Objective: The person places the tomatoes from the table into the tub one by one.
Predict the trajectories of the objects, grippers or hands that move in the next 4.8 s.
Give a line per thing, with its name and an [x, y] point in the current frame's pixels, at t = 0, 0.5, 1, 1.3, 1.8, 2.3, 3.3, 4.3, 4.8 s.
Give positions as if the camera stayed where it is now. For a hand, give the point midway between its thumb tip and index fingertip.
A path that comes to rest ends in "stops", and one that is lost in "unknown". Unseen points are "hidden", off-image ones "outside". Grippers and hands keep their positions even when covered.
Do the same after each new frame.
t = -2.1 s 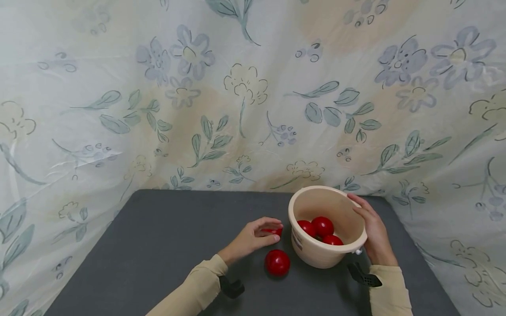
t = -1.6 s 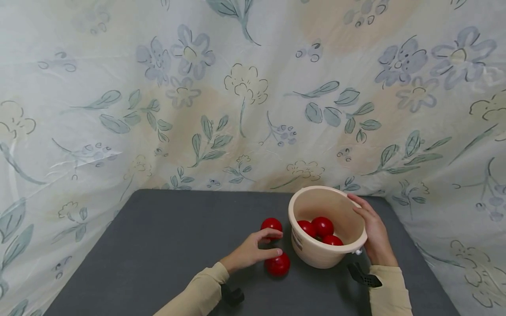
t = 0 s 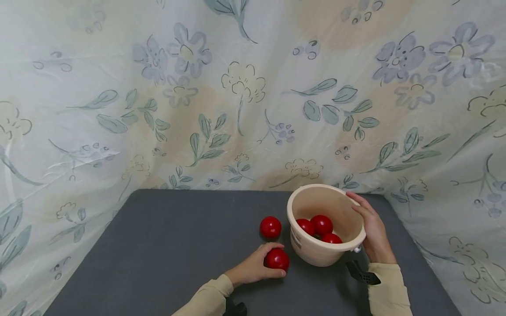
red tomato: [277, 261] [269, 255] [245, 236] [242, 223] [247, 201] [267, 193] [297, 200] [334, 222] [334, 222]
left hand: [286, 260] [278, 250] [250, 230] [247, 216] [252, 194] [274, 187] [305, 194] [303, 196] [285, 190]

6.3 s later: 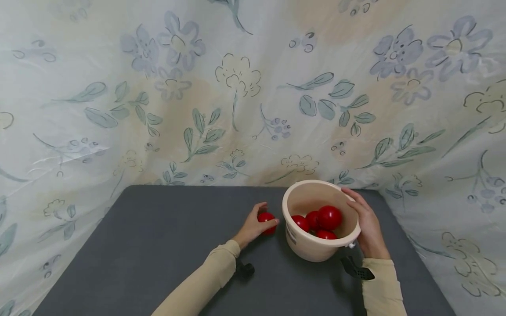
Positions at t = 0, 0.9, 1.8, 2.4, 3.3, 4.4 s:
red tomato: [266, 224] [262, 219] [240, 173] [253, 160] [293, 185] [309, 214]
left hand: [273, 213] [269, 213] [248, 166] [262, 153] [305, 181] unknown

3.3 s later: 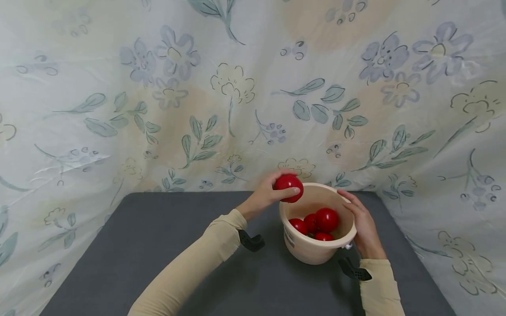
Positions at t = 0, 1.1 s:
red tomato: [289, 188] [306, 216]

